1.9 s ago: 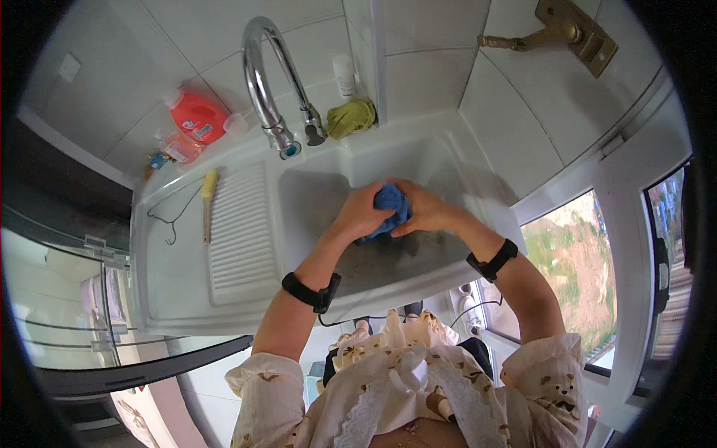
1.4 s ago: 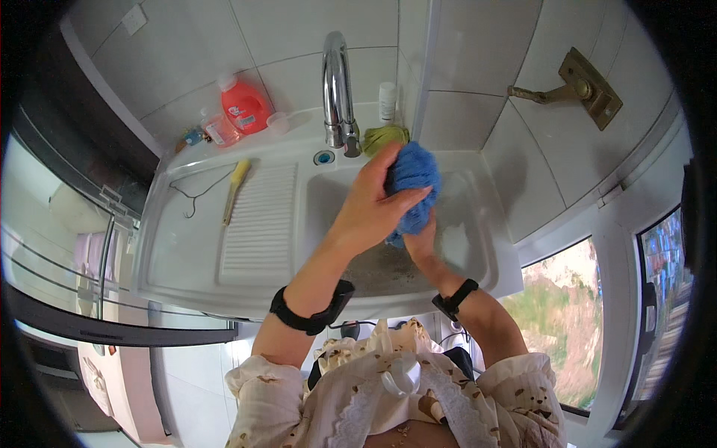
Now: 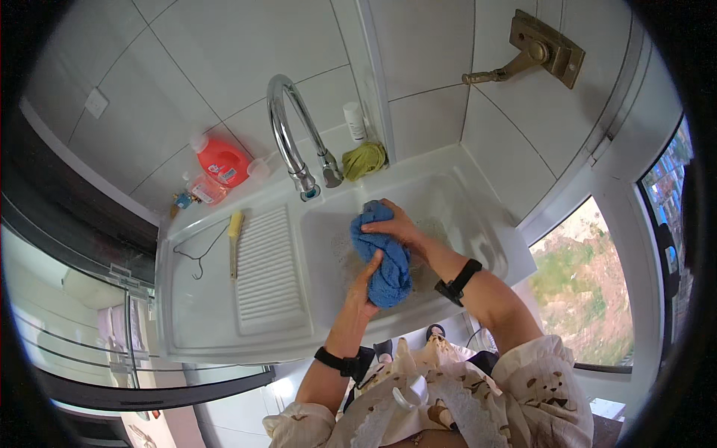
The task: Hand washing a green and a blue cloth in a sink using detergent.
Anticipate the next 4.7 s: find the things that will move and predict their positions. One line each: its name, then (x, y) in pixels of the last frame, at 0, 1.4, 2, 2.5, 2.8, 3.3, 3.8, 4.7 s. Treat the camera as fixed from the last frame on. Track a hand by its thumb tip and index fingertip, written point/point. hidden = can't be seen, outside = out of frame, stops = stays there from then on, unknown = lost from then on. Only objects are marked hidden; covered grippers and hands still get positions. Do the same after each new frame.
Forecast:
blue cloth: (382, 253) (397, 252) (380, 246) (368, 243) (369, 235) (377, 245) (387, 236) (379, 257)
left hand: (374, 251)/(388, 245) (419, 256)/(405, 236) (397, 257)/(357, 234) (330, 234)/(350, 225) (337, 224)/(328, 223) (326, 231)/(337, 227) (383, 243)/(401, 234) (398, 256)/(387, 250)
right hand: (373, 214)/(368, 207) (366, 221)/(372, 213) (360, 230)/(364, 213) (364, 235)/(370, 209) (387, 207)/(389, 200) (387, 213)/(384, 215) (371, 206)/(365, 200) (358, 244)/(357, 231)

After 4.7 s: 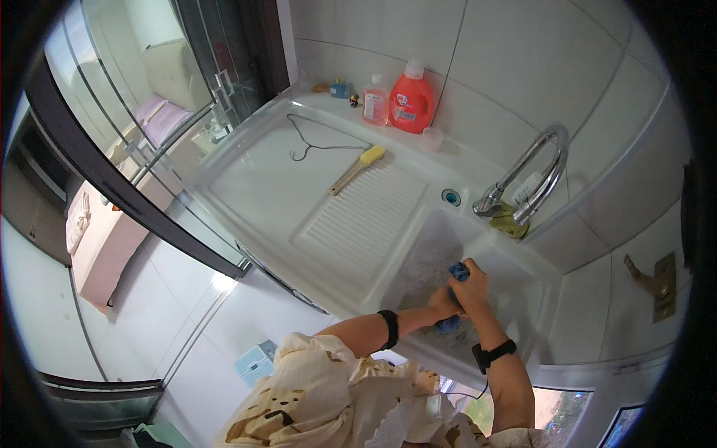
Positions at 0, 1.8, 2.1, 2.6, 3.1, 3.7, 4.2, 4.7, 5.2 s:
blue cloth: (455, 297) (392, 246) (395, 245) (394, 243) (392, 243) (391, 243) (393, 243) (391, 242) (459, 283)
round metal drain stopper: hidden hidden hidden (478, 304) (490, 295) (485, 292) (480, 298) stops
left hand: (465, 309)/(460, 296) (393, 265)/(381, 244) (396, 263)/(384, 245) (395, 261)/(381, 242) (394, 260)/(380, 242) (392, 260)/(378, 241) (395, 261)/(381, 243) (392, 260)/(378, 241) (462, 304)/(460, 296)
right hand: (454, 274)/(464, 265) (438, 324)/(439, 319) (440, 327)/(441, 323) (473, 316)/(475, 311) (480, 310)/(481, 308) (477, 306)/(482, 307) (439, 328)/(444, 326) (460, 307)/(469, 297) (479, 261)/(456, 251)

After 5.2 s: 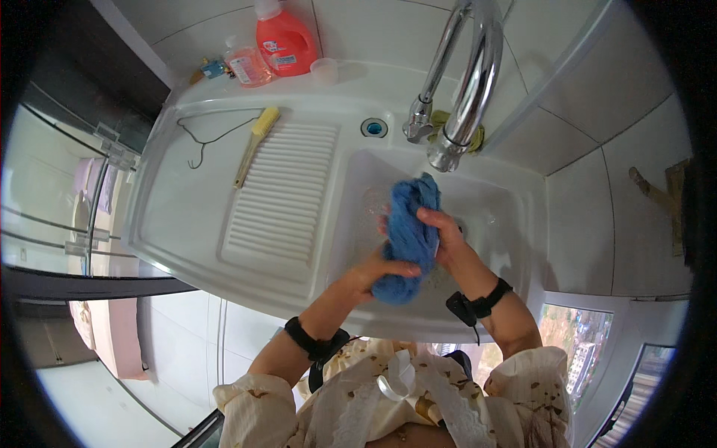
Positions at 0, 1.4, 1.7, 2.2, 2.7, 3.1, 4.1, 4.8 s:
blue cloth: (408, 237) (454, 284) (441, 259) (419, 245) (397, 218) (335, 214) (358, 220) (371, 221)
left hand: (418, 264)/(418, 246) (452, 317)/(465, 290) (455, 294)/(452, 264) (437, 265)/(427, 246) (414, 240)/(410, 229) (355, 227)/(354, 215) (374, 229)/(375, 222) (386, 239)/(385, 231)
right hand: (421, 208)/(394, 197) (494, 227)/(477, 232) (432, 219)/(438, 218) (412, 212)/(420, 206) (440, 144)/(451, 122) (424, 125)/(422, 127) (421, 132)/(421, 135) (413, 185)/(400, 189)

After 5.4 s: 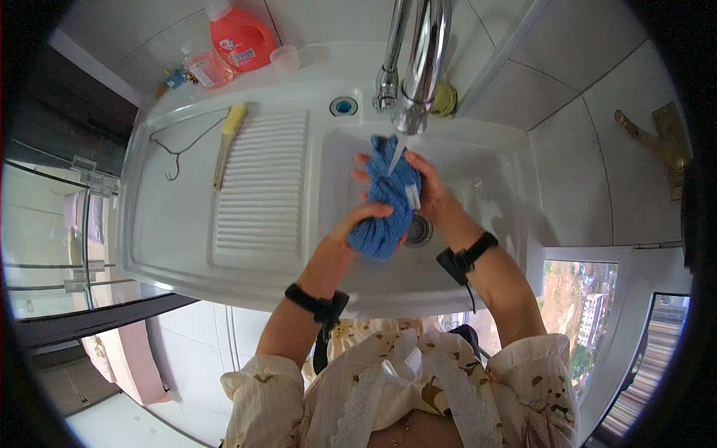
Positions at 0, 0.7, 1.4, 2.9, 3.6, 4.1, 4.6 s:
blue cloth: (387, 198) (380, 200) (315, 210) (305, 208) (309, 209) (304, 209) (301, 209)
round metal drain stopper: (442, 201) (442, 201) (442, 201) (442, 201) (442, 201) (442, 201) (414, 197)
left hand: (387, 204)/(400, 204) (404, 214)/(396, 195) (338, 229)/(326, 212) (326, 224)/(313, 214) (330, 228)/(316, 214) (324, 225)/(310, 213) (320, 226)/(309, 215)
right hand: (406, 148)/(374, 144) (364, 181)/(375, 150) (361, 243)/(347, 225) (362, 193)/(353, 170) (361, 211)/(347, 188) (390, 242)/(376, 225) (424, 214)/(417, 192)

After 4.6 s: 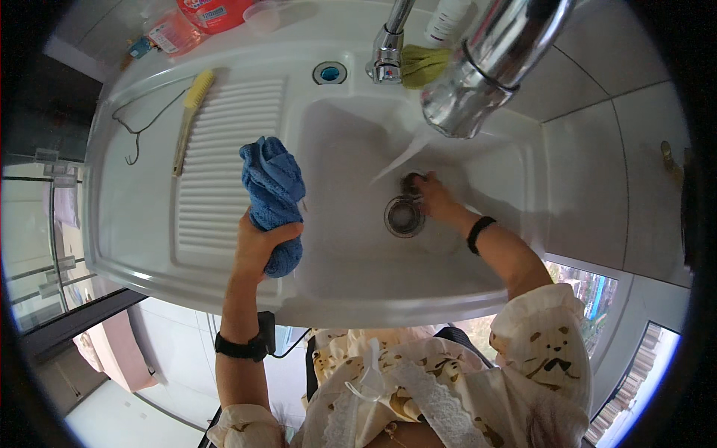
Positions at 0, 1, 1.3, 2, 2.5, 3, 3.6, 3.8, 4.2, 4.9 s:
round metal drain stopper: (413, 185) (337, 189) stops
curved chrome faucet spout: (513, 39) (513, 39) (513, 39) (513, 39) (513, 39) (513, 39) (513, 39) (513, 39) (572, 15) (626, 28)
right hand: (422, 203)/(415, 177) (416, 220)/(421, 226) (432, 239)/(436, 237) (403, 255)/(405, 252) (448, 213)/(454, 211) (411, 241)/(405, 237) (437, 246)/(441, 238) (413, 203)/(409, 181) (625, 214)/(516, 2) (617, 76)/(587, 72)

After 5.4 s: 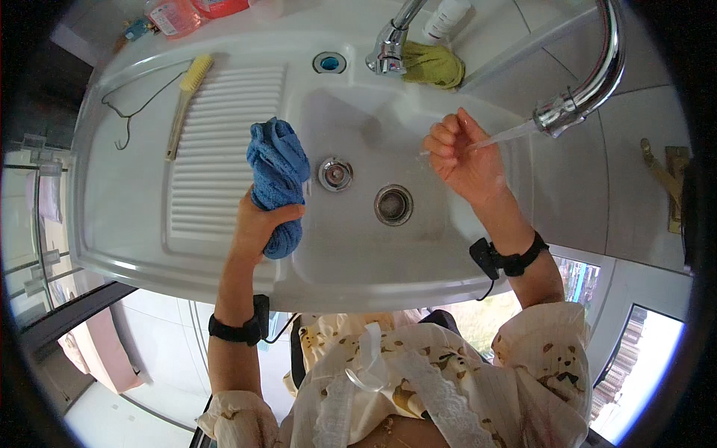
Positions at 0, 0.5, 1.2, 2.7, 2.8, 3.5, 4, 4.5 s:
round metal drain stopper: (335, 174) (335, 174) (335, 174) (335, 174) (335, 174) (333, 179) (375, 196) (391, 207)
right hand: (464, 109)/(454, 129) (408, 225)/(424, 214) (394, 208)/(392, 207) (361, 64)/(372, 64) (363, 56)/(375, 62) (334, 190)/(340, 163) (380, 211)/(378, 174) (395, 219)/(400, 190)

